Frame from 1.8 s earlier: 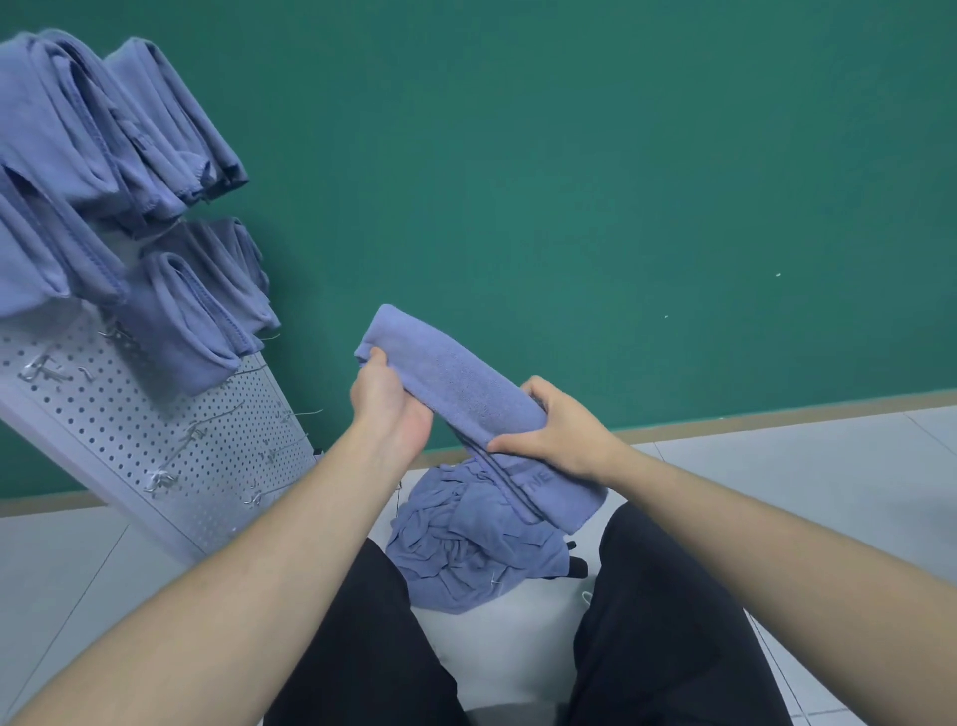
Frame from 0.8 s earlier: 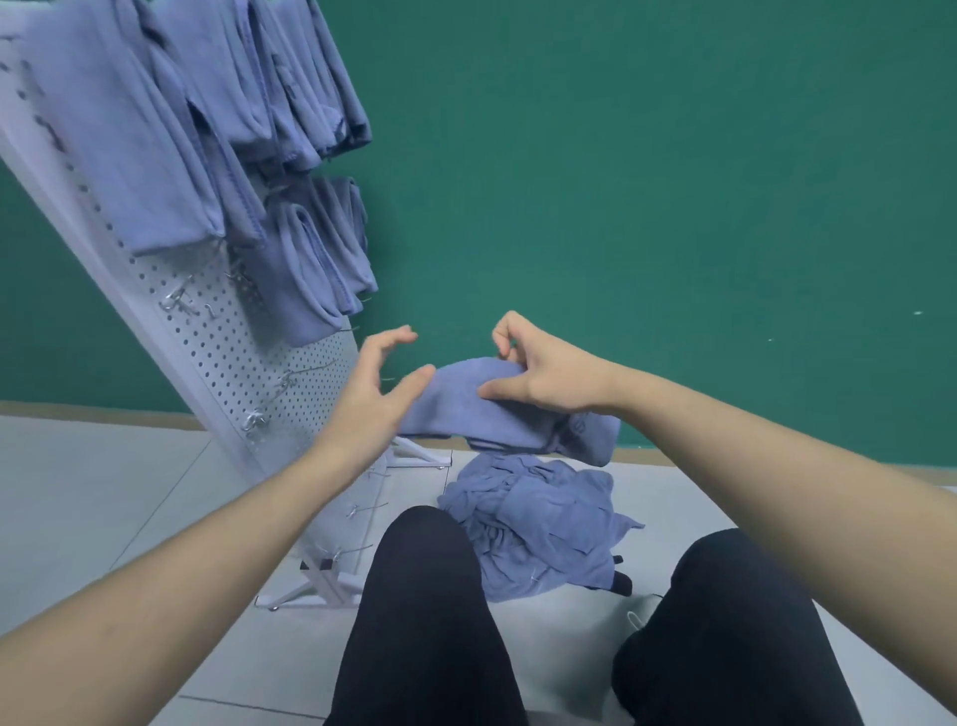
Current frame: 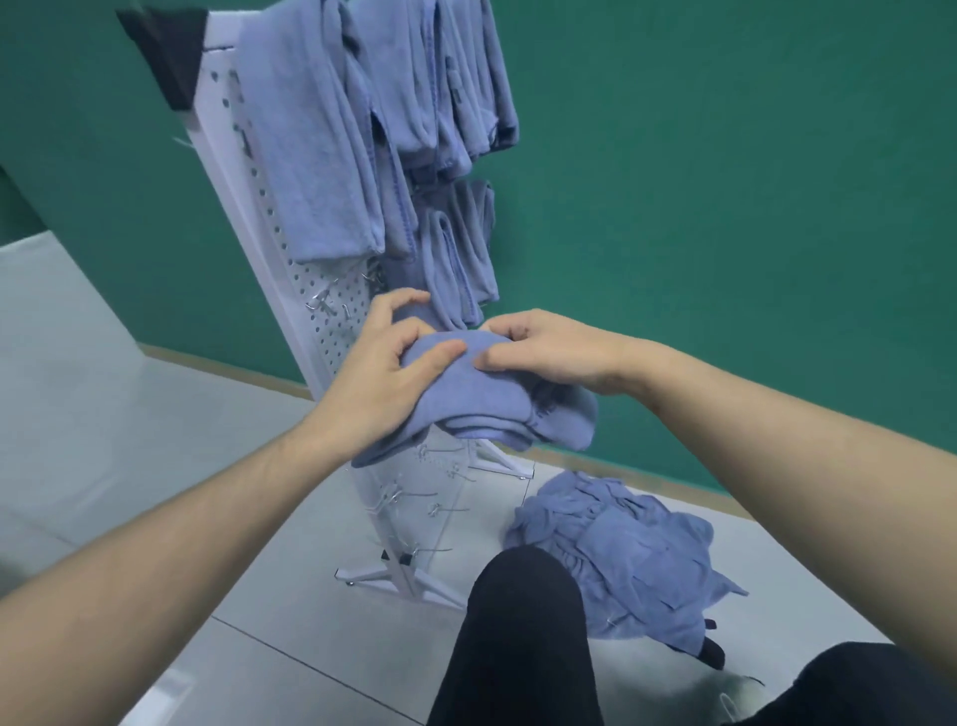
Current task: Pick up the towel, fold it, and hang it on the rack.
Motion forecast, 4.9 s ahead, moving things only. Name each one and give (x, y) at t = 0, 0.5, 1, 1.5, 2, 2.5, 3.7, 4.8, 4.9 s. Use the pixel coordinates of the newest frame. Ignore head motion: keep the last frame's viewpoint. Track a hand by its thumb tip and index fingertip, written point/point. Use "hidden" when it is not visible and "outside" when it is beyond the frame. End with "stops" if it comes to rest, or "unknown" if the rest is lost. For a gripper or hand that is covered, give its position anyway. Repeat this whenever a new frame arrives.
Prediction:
blue towel: (476, 392) (421, 308) (397, 282) (403, 299) (397, 308) (393, 314) (387, 307) hidden hidden
left hand: (452, 348)/(440, 368) (377, 258)/(386, 270) (334, 252)/(353, 251) (349, 256)/(349, 242) (330, 278)/(337, 255) (340, 326)/(348, 281) (565, 422)/(554, 422) (599, 544)/(602, 536) (605, 555)/(603, 546)
right hand: (470, 362)/(479, 371) (423, 273)/(417, 282) (375, 221)/(363, 223) (400, 257)/(384, 246) (389, 240)/(385, 268) (398, 271)/(405, 304) (633, 416)/(614, 399) (655, 569)/(645, 557) (646, 568)/(639, 551)

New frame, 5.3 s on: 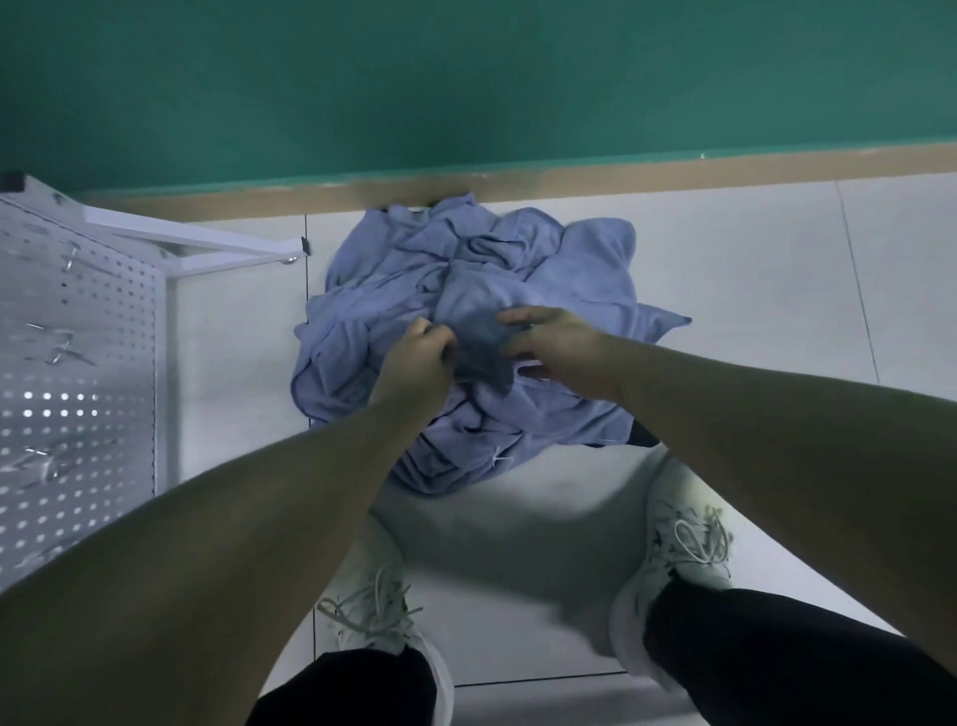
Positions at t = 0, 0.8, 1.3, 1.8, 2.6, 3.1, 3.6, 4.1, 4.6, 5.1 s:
blue towel: (486, 332) (565, 341) outside (727, 631) (648, 518) (676, 552) (675, 551) (672, 632) (700, 702) (709, 665)
left hand: (440, 356)/(442, 362) (460, 232)/(472, 235) unknown
right hand: (504, 352)/(495, 322) (672, 171)/(670, 203) unknown

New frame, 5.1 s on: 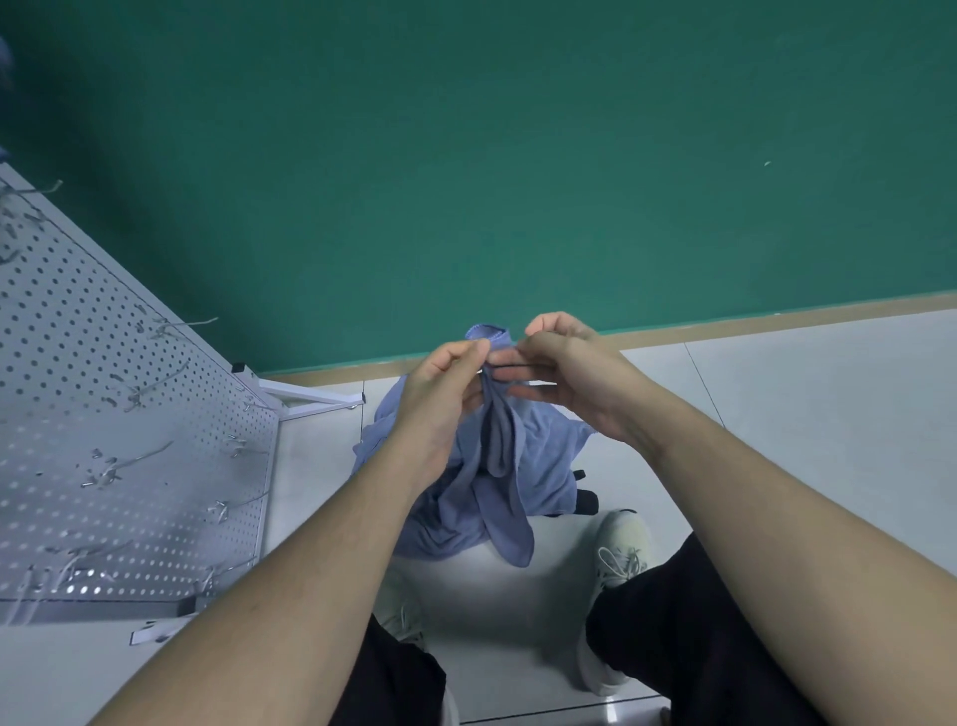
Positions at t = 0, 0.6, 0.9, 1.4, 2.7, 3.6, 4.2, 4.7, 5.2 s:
blue towel: (496, 446) (487, 425) (477, 416) (482, 425) (621, 420) (507, 325) (684, 441) (412, 493) (708, 463)
left hand: (490, 349)/(496, 352) (459, 331)/(466, 342) (420, 329)/(426, 338) (406, 316)/(417, 321) unknown
right hand: (520, 347)/(528, 333) (503, 381)/(523, 370) (536, 345)/(548, 345) (560, 365)/(576, 363) unknown

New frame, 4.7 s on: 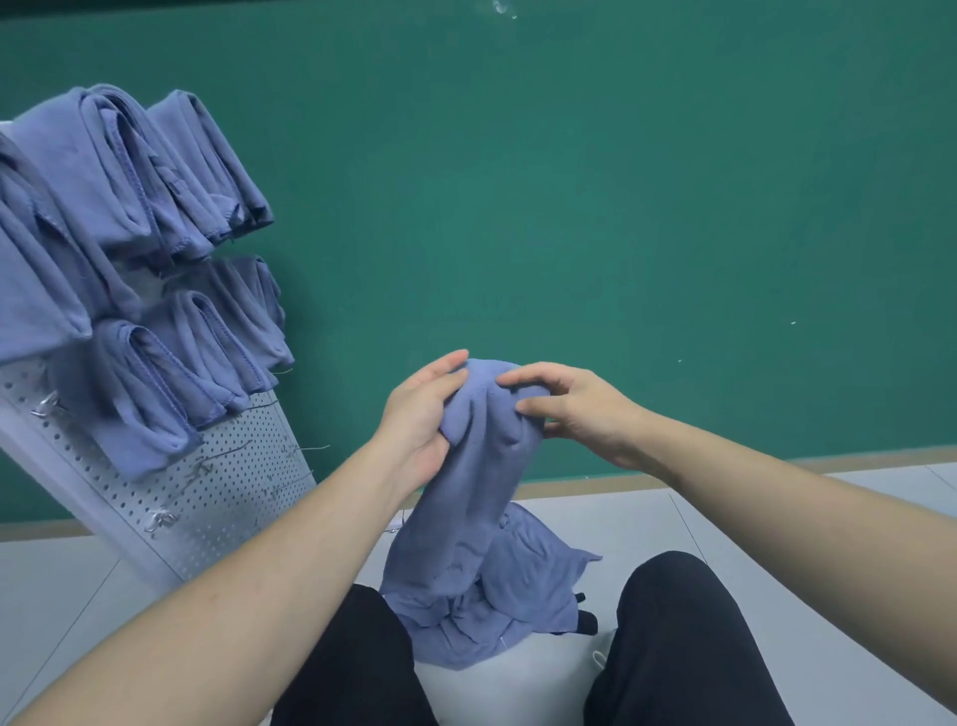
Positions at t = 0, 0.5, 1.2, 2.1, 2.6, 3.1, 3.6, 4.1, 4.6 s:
blue towel: (471, 464) (543, 453) (504, 480) (504, 491) (516, 483) (507, 497) (520, 462) (510, 469) (495, 456)
left hand: (467, 375)/(467, 357) (505, 422)/(506, 396) (463, 396)/(463, 368) (471, 419)/(470, 375) (477, 443)/(483, 417) (469, 446)/(479, 435) (469, 404)/(467, 404) (454, 366)/(452, 375) (456, 376)/(453, 383)
right hand: (517, 407)/(497, 383) (536, 366)/(528, 351) (529, 389)/(502, 384) (533, 402)/(518, 407) (534, 415)/(523, 392) (546, 437)/(542, 428) (545, 383)/(528, 388) (516, 357)/(534, 374) (497, 394)/(519, 384)

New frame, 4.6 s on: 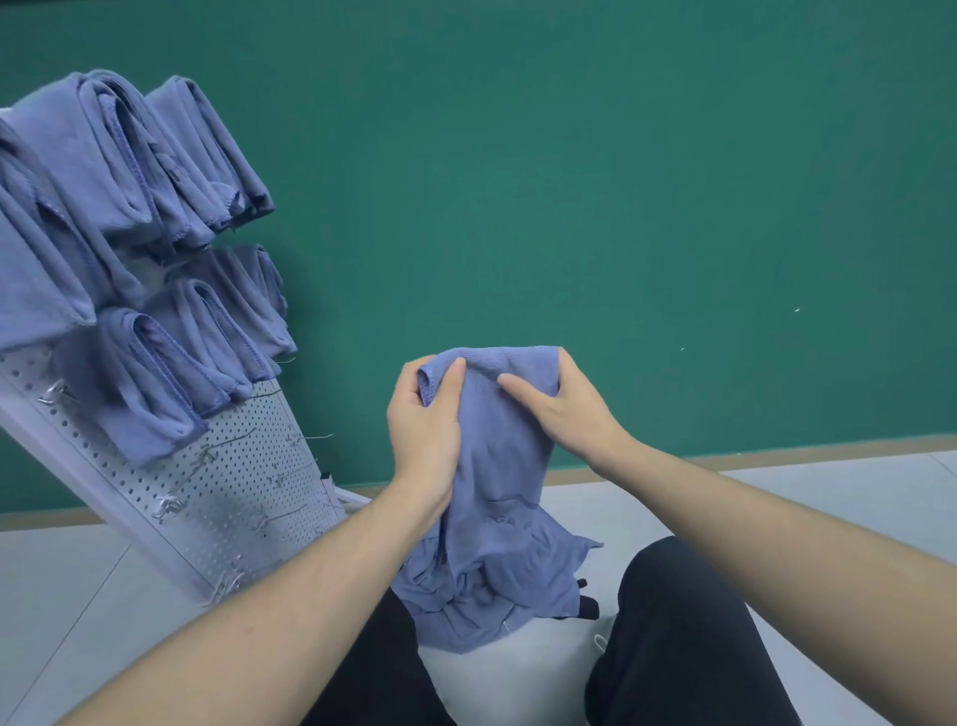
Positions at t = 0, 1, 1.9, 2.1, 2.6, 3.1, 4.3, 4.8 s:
blue towel: (496, 442) (506, 444) (499, 453) (495, 465) (471, 440) (453, 438) (367, 375) (315, 365)
left hand: (458, 363)/(455, 369) (487, 371)/(489, 364) (464, 358)/(480, 358) (472, 348)/(491, 356) (393, 350)/(415, 356) (359, 422)/(364, 421) (336, 364)/(345, 365) (290, 361)/(289, 350)
right hand: (499, 380)/(520, 370) (495, 379)/(515, 386) (484, 409)/(516, 370) (487, 406)/(507, 402) (474, 439)/(479, 432) (462, 415)/(450, 370) (364, 341)/(365, 349) (304, 324)/(314, 323)

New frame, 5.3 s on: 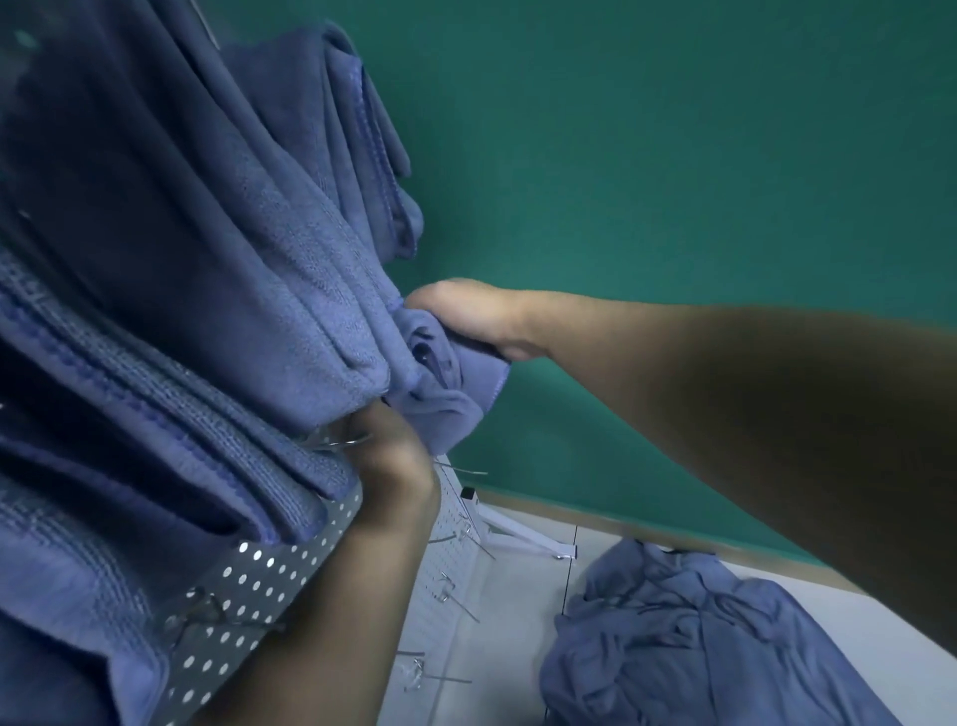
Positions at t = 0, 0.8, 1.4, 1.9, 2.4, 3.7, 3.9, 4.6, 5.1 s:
blue towel: (441, 377) (419, 388) stops
left hand: (364, 397)/(380, 385) (555, 555)/(567, 544) (741, 694)/(749, 704) unknown
right hand: (401, 318)/(410, 343) (613, 512)/(589, 514) (852, 700)/(831, 691) outside outside outside outside outside outside

